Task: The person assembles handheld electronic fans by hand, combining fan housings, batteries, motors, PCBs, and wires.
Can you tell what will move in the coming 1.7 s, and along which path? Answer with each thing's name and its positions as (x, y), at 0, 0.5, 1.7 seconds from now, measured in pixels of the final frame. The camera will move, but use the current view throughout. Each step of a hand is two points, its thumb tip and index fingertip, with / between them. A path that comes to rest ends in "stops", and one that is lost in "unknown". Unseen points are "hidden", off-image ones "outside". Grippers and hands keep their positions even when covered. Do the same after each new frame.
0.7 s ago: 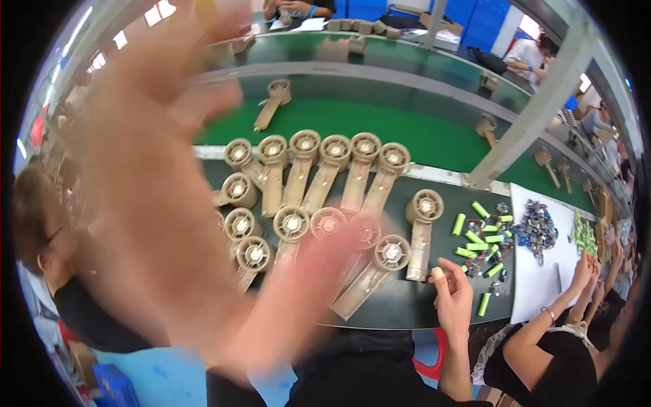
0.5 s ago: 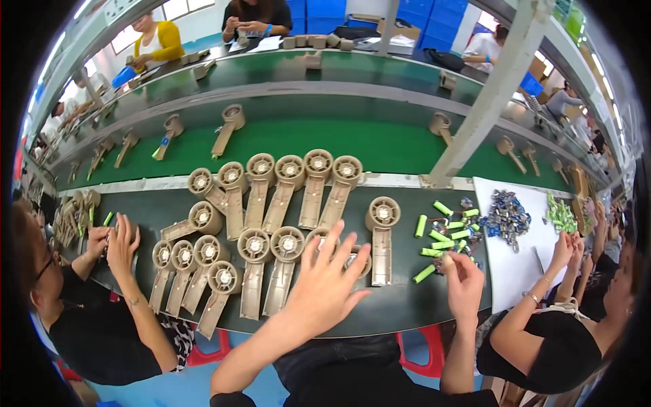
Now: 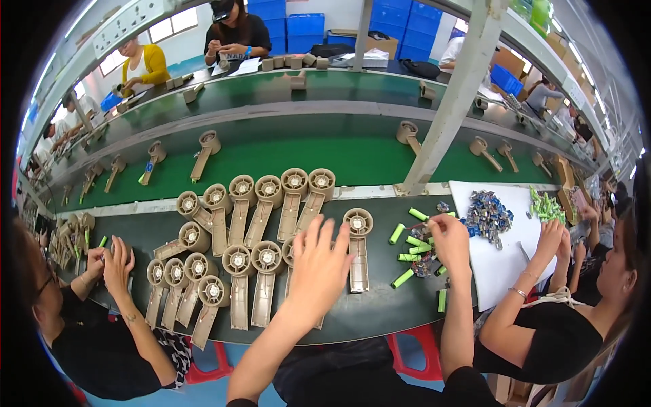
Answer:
green battery with wired circuit board: (399, 233) (416, 275) (358, 291)
beige fan housing: (358, 245) (370, 275) (371, 276)
left hand: (352, 257)/(348, 224) (375, 268)/(371, 233) (363, 291)/(361, 284)
right hand: (433, 223)/(435, 223) (448, 254)/(446, 250) (374, 288)/(372, 281)

